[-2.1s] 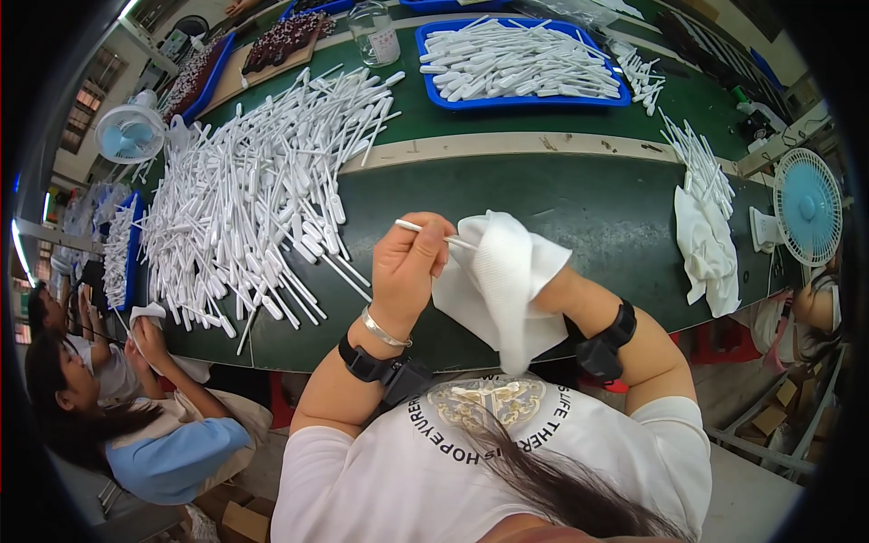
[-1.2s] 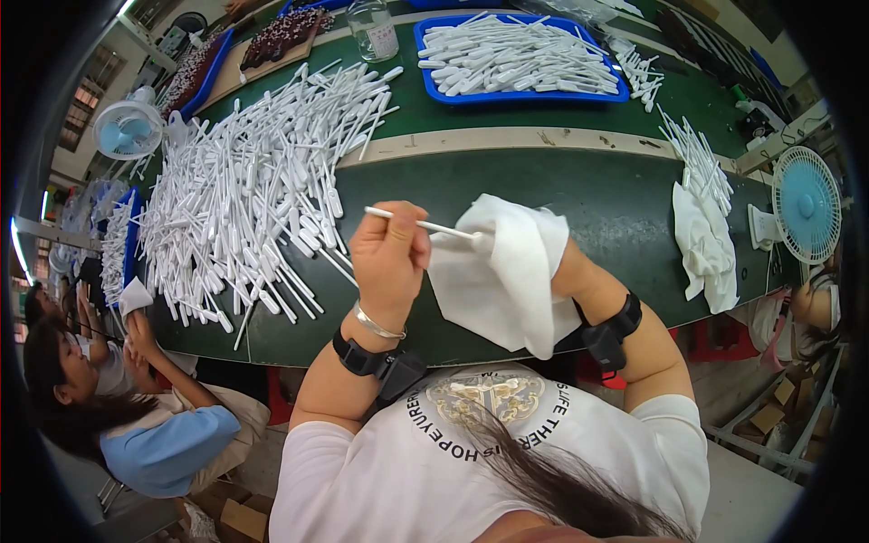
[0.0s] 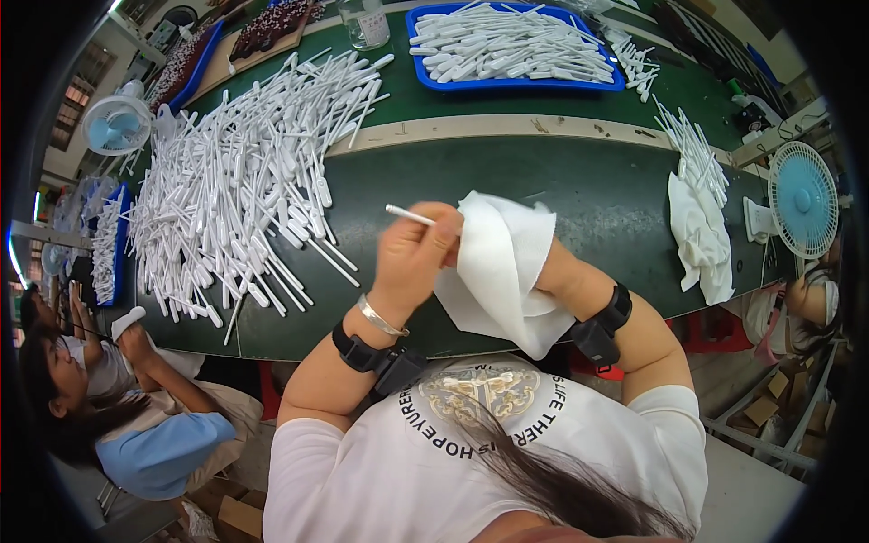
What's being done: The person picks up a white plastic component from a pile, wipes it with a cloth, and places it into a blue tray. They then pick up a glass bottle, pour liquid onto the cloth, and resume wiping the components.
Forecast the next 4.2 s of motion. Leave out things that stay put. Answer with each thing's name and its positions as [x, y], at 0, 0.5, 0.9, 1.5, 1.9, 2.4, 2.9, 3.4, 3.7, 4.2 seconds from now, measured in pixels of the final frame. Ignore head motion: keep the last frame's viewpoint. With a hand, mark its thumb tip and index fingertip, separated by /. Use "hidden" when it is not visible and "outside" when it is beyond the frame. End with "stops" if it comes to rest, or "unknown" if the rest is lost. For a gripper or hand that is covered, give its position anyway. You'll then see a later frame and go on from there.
white wiping cloth: [502, 269] [498, 265] [496, 261] [513, 277] [505, 262] [515, 256] [506, 258] [511, 259] [516, 242] [512, 241]
white plastic stick component: [429, 221] [427, 227] [411, 218] [442, 216] [413, 210] [415, 209] [434, 209] [534, 216] hidden hidden
left hand: [444, 214]/[450, 224] [450, 223]/[455, 232] [450, 223]/[457, 234] [470, 218]/[471, 234] [428, 203]/[438, 216] [397, 187]/[413, 203] [397, 191]/[393, 195] [490, 238]/[482, 240] [519, 48]/[507, 53] [507, 22]/[506, 24]
right hand: [476, 262]/[462, 226] [482, 261]/[463, 222] [467, 257]/[459, 242] [503, 253]/[482, 229] [501, 249]/[483, 212] [507, 203]/[491, 188] [491, 229]/[476, 192] [500, 228]/[491, 195] [509, 194]/[500, 168] [507, 193]/[493, 169]

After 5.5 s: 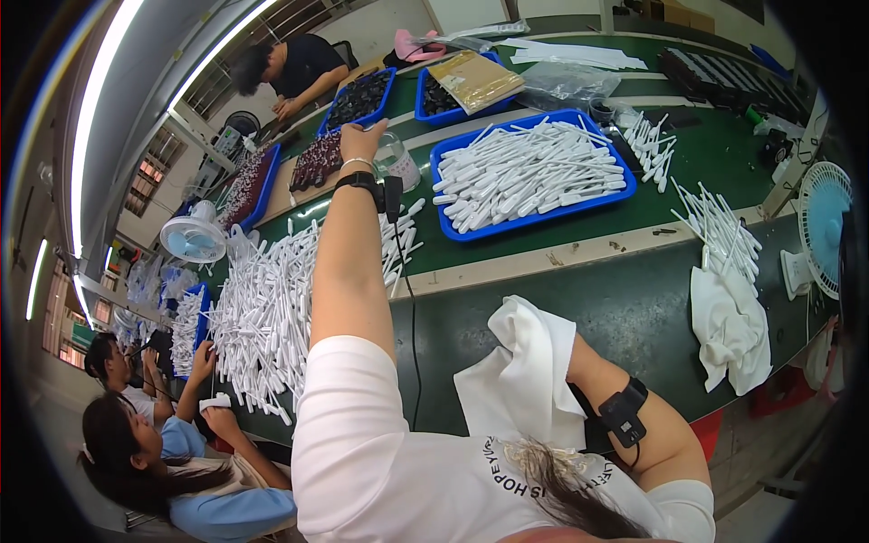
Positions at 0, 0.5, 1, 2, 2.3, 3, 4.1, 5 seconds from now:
white wiping cloth: [524, 376] [517, 380] [513, 382] [520, 383] [517, 377] [519, 370] [507, 395] [562, 351]
clear glass bottle: [395, 162] [395, 162] [395, 162] [395, 162] [370, 161] [371, 210] [465, 371] [510, 354]
small black bottle cap: hidden hidden [348, 130] [429, 315] stops
left hand: [374, 125]/[354, 126] [367, 124]/[342, 127] [365, 129]/[351, 118] [432, 320]/[438, 295] [386, 178]/[355, 163] [393, 227]/[367, 185] [461, 403]/[445, 348] [522, 388]/[492, 332]
right hand: [509, 357]/[503, 319] [506, 355]/[497, 325] [502, 355]/[493, 328] [512, 334]/[504, 300] [515, 329]/[504, 299] [520, 300]/[512, 301] [493, 352]/[491, 335] [532, 350]/[541, 309]

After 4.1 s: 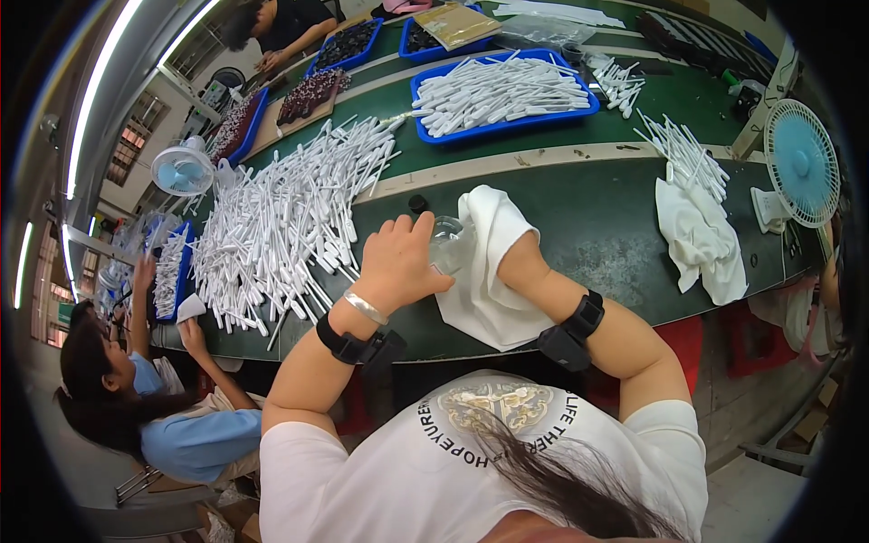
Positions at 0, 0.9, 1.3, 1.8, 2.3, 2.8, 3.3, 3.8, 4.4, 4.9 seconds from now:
white wiping cloth: [486, 269] [534, 203] [515, 233] [497, 250] [502, 247] stops
clear glass bottle: [447, 246] [489, 223] [387, 169] [354, 77] [370, 91] stops
small black bottle cap: [418, 204] [418, 204] [418, 204] [418, 204] [418, 204] [418, 204] [414, 205] [340, 54] [342, 55] hidden
left hand: [442, 275]/[429, 220] [500, 256]/[471, 197] [408, 180]/[376, 147] [367, 74]/[337, 71] [377, 78]/[348, 78] [368, 82]/[347, 84] [414, 211]/[418, 197] [344, 58]/[339, 50] [350, 58]/[345, 50] [351, 58]/[347, 53]
right hand: [473, 224]/[471, 208] [506, 201]/[512, 164] [508, 194]/[505, 185] [468, 270]/[462, 228] [474, 280]/[466, 240] unknown

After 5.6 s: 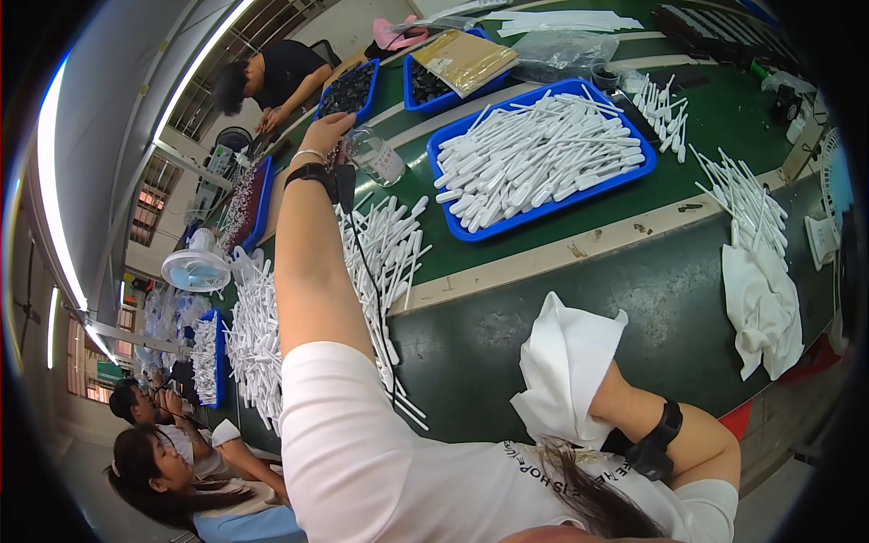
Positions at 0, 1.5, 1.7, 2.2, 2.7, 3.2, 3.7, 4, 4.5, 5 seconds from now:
white wiping cloth: [568, 368] [573, 368] [561, 376] [565, 383] [574, 367] [552, 373] [558, 373] [554, 374] [584, 356] [549, 369]
white plastic stick component: hidden hidden hidden [394, 398] [405, 394] [537, 310] [544, 337] [547, 354] [552, 381] [533, 300]
left hand: [354, 121]/[349, 116] [349, 134]/[351, 112] [364, 367]/[371, 341] [375, 390]/[380, 383] [417, 425]/[428, 422] [537, 385]/[542, 379] [538, 400]/[542, 391] [529, 401]/[538, 394] [530, 396]/[549, 403] [516, 377]/[532, 396]
right hand: [542, 389]/[541, 339] [551, 379]/[544, 344] [551, 359]/[546, 326] [559, 348]/[546, 328] [584, 324]/[575, 290] [526, 386]/[528, 344] [543, 380]/[551, 325] [540, 374]/[544, 325] [614, 324]/[581, 289] [523, 370]/[518, 352]

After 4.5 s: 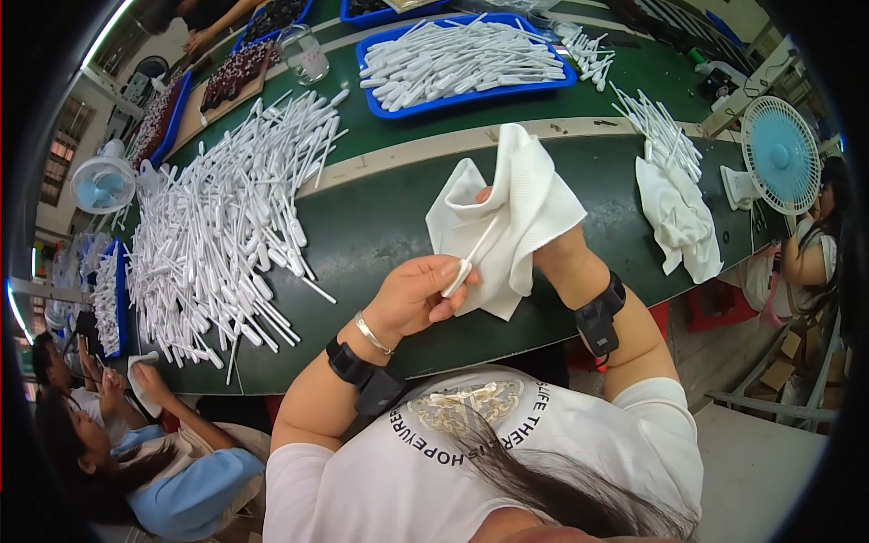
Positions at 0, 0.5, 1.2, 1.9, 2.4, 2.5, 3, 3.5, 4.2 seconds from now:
white wiping cloth: [509, 214] [470, 239] [480, 239] [469, 248] [476, 238] [482, 237] [479, 236] [476, 241] [490, 223]
white plastic stick component: [475, 248] [453, 166] [373, 244] [416, 90] [440, 27] hidden hidden hidden hidden
white plastic stick component: [312, 284] [312, 284] [312, 284] [312, 284] hidden hidden hidden [305, 273] [432, 199]
left hand: [453, 264]/[473, 276] [436, 246]/[454, 268] [339, 219]/[357, 230] [464, 255]/[460, 242] [462, 30]/[462, 36] [469, 26]/[469, 33] [327, 96]/[335, 98] [277, 267]/[280, 259] [434, 249]/[441, 253]
right hand: [540, 175]/[504, 153] [443, 238]/[435, 225] [447, 237]/[441, 229] [457, 208]/[439, 205] [464, 191]/[439, 190] [472, 186]/[444, 188] [456, 213]/[451, 187] [468, 200]/[460, 190] [485, 192]/[483, 160]

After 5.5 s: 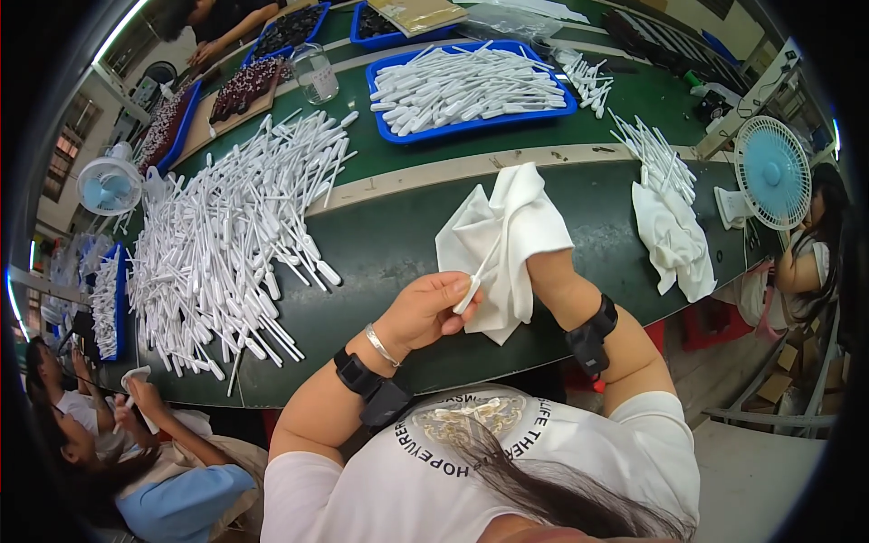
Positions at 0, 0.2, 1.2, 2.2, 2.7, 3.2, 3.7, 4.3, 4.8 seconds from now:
white wiping cloth: [505, 248] [505, 245] [483, 258] [483, 271] [504, 241] [487, 247] [478, 251] [491, 254] [491, 251]
white plastic stick component: [481, 269] [475, 269] [458, 191] [433, 262] [517, 192] hidden hidden hidden hidden
white plastic stick component: hidden hidden hidden hidden hidden hidden hidden [269, 285] [301, 279]
left hand: [461, 281]/[478, 295] [462, 283]/[473, 296] [438, 263]/[427, 239] [379, 267]/[385, 257] [419, 227]/[426, 218] [472, 84]/[473, 85] [422, 91]/[418, 86] [273, 289]/[264, 286] [305, 278]/[313, 288]
right hand: [494, 233]/[495, 201] [512, 218]/[510, 189] [460, 258]/[453, 234] [458, 283]/[441, 251] [526, 185]/[510, 185] [502, 195]/[486, 198] [497, 196]/[479, 196] [500, 211]/[488, 196] [502, 208]/[488, 190]

